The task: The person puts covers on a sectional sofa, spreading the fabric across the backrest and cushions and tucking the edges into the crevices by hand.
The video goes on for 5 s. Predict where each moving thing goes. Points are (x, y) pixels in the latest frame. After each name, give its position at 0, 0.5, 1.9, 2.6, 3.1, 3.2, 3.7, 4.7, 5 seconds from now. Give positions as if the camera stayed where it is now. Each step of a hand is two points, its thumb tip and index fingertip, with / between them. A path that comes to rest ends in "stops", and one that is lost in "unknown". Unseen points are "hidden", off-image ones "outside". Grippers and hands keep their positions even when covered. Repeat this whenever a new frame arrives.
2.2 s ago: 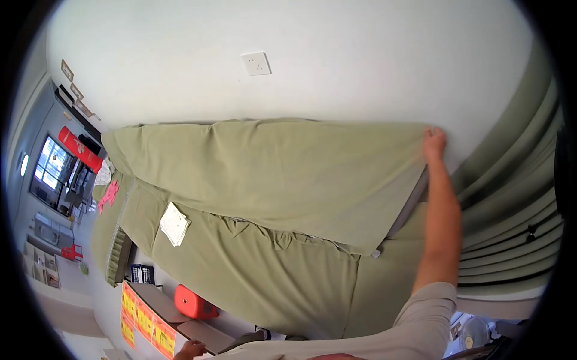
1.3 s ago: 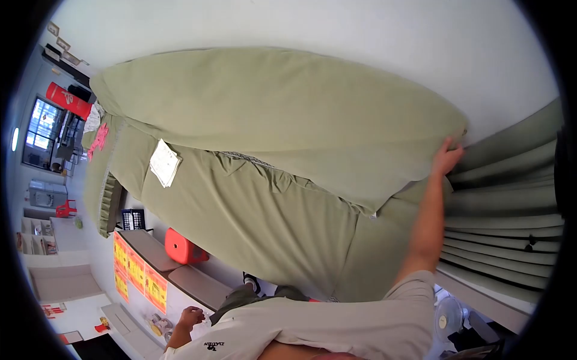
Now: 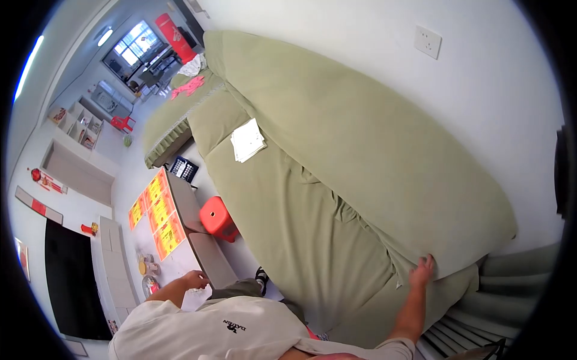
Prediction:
green backrest cover with ruffled lace trim: (361, 139) (349, 140) (349, 140) (381, 184) (372, 182) (367, 177) (345, 157) (344, 137) (361, 146)
left hand: (209, 281)/(206, 282) (203, 279)/(201, 281) (238, 216)/(236, 218) (330, 201)/(325, 203) (301, 199)/(300, 200) (300, 208)/(299, 208) (272, 223)/(271, 221) (199, 221)/(199, 222) (213, 216)/(213, 217)
right hand: (417, 270)/(426, 260) (354, 294)/(360, 293) (365, 273)/(364, 276) (393, 278)/(394, 277) (394, 262)/(393, 264) (394, 279)/(394, 286) (368, 296)/(373, 305) (393, 297)/(405, 295) (420, 277)/(428, 282)

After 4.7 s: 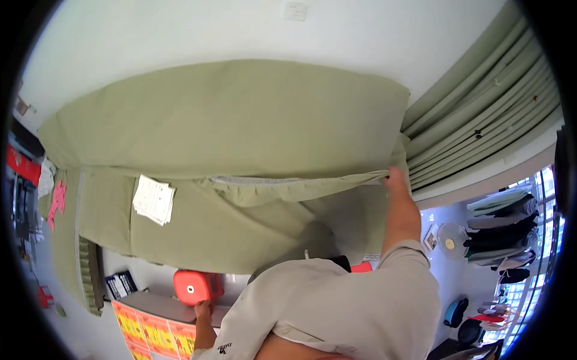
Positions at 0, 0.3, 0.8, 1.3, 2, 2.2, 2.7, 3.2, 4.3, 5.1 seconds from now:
green backrest cover with ruffled lace trim: (243, 121) (258, 119) (253, 114) stops
red plastic stool: (362, 267) (362, 267) (362, 267) (362, 267) (362, 267) (362, 267) (362, 267) (362, 267) (398, 292) (390, 293)
left hand: (208, 299)/(207, 300) (215, 279)/(215, 281) (257, 222)/(252, 221) (237, 286)/(235, 286) (213, 292)/(212, 292) (244, 300)/(243, 299) (278, 312)/(276, 312) (284, 287)/(283, 287) (372, 291)/(367, 290) (400, 281)/(396, 282)
right hand: (384, 178)/(388, 170) (379, 158)/(385, 157) (374, 96)/(388, 89) (364, 178)/(370, 169) (364, 317)/(365, 323) (367, 323)/(369, 326) (378, 325)/(378, 326) (377, 338)/(378, 339) (426, 294)/(426, 294) (432, 206)/(431, 199)

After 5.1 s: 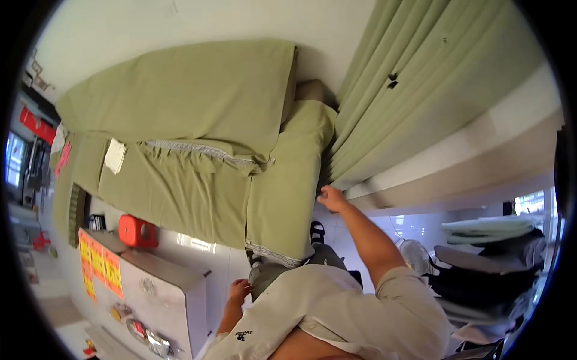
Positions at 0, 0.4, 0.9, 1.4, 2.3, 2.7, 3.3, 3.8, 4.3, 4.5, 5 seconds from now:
green armrest cover with lace trim: (288, 184) (288, 184) (294, 186) (299, 182) (295, 182) (297, 180) (284, 181) (296, 169) stops
taupe sofa back cushion: (290, 90) (290, 90) (290, 90) (290, 90) (290, 90) (290, 90) (290, 90) (290, 90) (290, 90) (289, 86) (287, 75)
left hand: (247, 280)/(246, 280) (272, 287)/(271, 286) (290, 264)/(287, 270) (292, 261)/(287, 268) (293, 271)/(294, 272) (280, 255)/(283, 259) (285, 266)/(286, 267) (291, 283)/(291, 283) (260, 224)/(260, 227) (257, 155)/(253, 161) (271, 64)/(261, 61)
right hand: (319, 200)/(324, 191) (328, 155)/(334, 143) (325, 118)/(329, 108) (319, 105)/(323, 103) (304, 162)/(307, 157) (298, 150)/(296, 157) (314, 173)/(320, 173) (319, 156)/(329, 155) (278, 58)/(285, 62) (280, 55)/(284, 59) (278, 19)/(274, 17)

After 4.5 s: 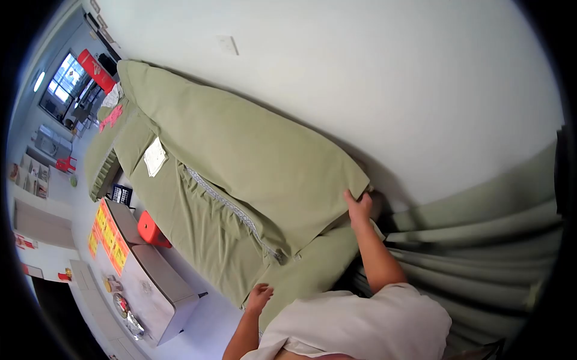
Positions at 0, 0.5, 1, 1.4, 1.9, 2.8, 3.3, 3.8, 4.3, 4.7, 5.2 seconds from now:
green backrest cover with ruffled lace trim: (243, 148) (250, 151) (240, 147) (234, 146) (235, 139) (241, 152) (242, 154) (250, 138) (259, 146) (264, 147) (262, 150)
taupe sofa back cushion: (341, 220) (347, 208) (352, 195) (348, 193) (348, 199) stops
left hand: (273, 289)/(269, 286) (333, 203)/(322, 193) (333, 193)/(333, 188) (335, 190)/(334, 184) (325, 181)/(327, 168) (332, 206)/(332, 201) (333, 206)/(334, 203) (325, 177)/(318, 171) (325, 208)/(317, 202) (319, 218)/(318, 214) (321, 221)/(319, 218)
right hand: (349, 191)/(353, 191) (366, 161)/(362, 154) (364, 163)/(368, 149) (348, 164)/(342, 151) (351, 114)/(353, 110) (356, 167)/(357, 158) (319, 155)/(329, 157) (311, 93)/(326, 96) (339, 127)/(337, 125) (344, 131)/(342, 128) (339, 143)/(338, 131)

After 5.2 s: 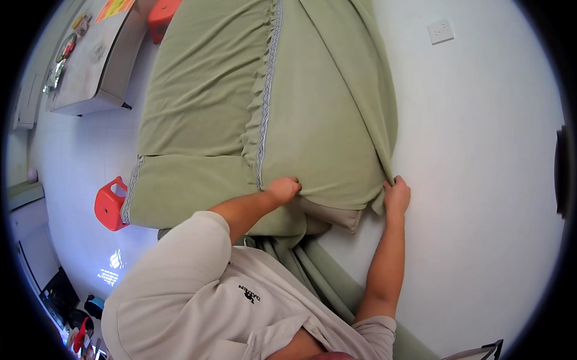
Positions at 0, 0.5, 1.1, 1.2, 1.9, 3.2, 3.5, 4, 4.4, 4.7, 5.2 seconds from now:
green backrest cover with ruffled lace trim: (325, 90) (348, 96) (370, 122) (388, 139) (387, 162) (379, 111) (378, 86) (358, 68) (359, 58) (402, 74) (384, 54)
taupe sofa back cushion: (335, 216) (346, 217) (345, 215) (344, 215) (342, 214) (330, 229) (333, 230) (338, 228) (338, 230) (343, 235) (339, 241)
left hand: (293, 194)/(294, 191) (336, 219)/(353, 194) (356, 230)/(374, 206) (354, 229)/(372, 205) (350, 226)/(367, 204) (337, 244)/(350, 217) (343, 245)/(351, 214) (347, 243)/(354, 216) (347, 239)/(353, 218) (346, 238)/(354, 219) (349, 236)/(356, 214)
right hand: (387, 183)/(397, 178) (376, 192)/(365, 186) (357, 205)/(362, 207) (347, 208)/(349, 210) (317, 209)/(326, 214) (307, 222)/(314, 224) (374, 191)/(378, 190) (364, 136)/(370, 137) (369, 102)/(374, 103) (436, 109)/(437, 112) (431, 120)/(430, 122)

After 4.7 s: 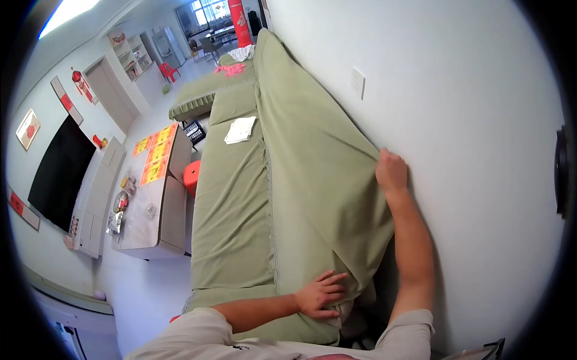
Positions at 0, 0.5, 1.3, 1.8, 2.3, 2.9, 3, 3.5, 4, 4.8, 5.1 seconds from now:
green backrest cover with ruffled lace trim: (316, 166) (303, 159) (300, 154) (319, 172) (334, 190) (341, 192) (336, 193) (336, 198) (332, 202) (298, 179) (295, 176)
taupe sofa back cushion: (352, 313) (345, 317) (330, 315) (338, 314) (351, 308) (353, 306) (353, 306) (352, 309) (352, 316) (340, 323) (338, 319)
left hand: (337, 313)/(344, 295) (338, 311)/(344, 291) (347, 272)/(349, 260) (349, 272)/(354, 259) (353, 276)/(362, 264) (362, 282)/(362, 262) (362, 282)/(362, 263) (360, 296)/(365, 275) (359, 297)/(359, 290) (345, 314)/(355, 298) (328, 321)/(341, 304)
right hand: (376, 161)/(381, 161) (385, 171)/(386, 173) (375, 238)/(379, 230) (386, 249)/(388, 246) (376, 258)/(377, 257) (376, 254)/(388, 246) (372, 257)/(380, 254) (377, 259)/(373, 258) (381, 273)/(384, 272) (355, 237)/(362, 229) (357, 229)/(363, 223)

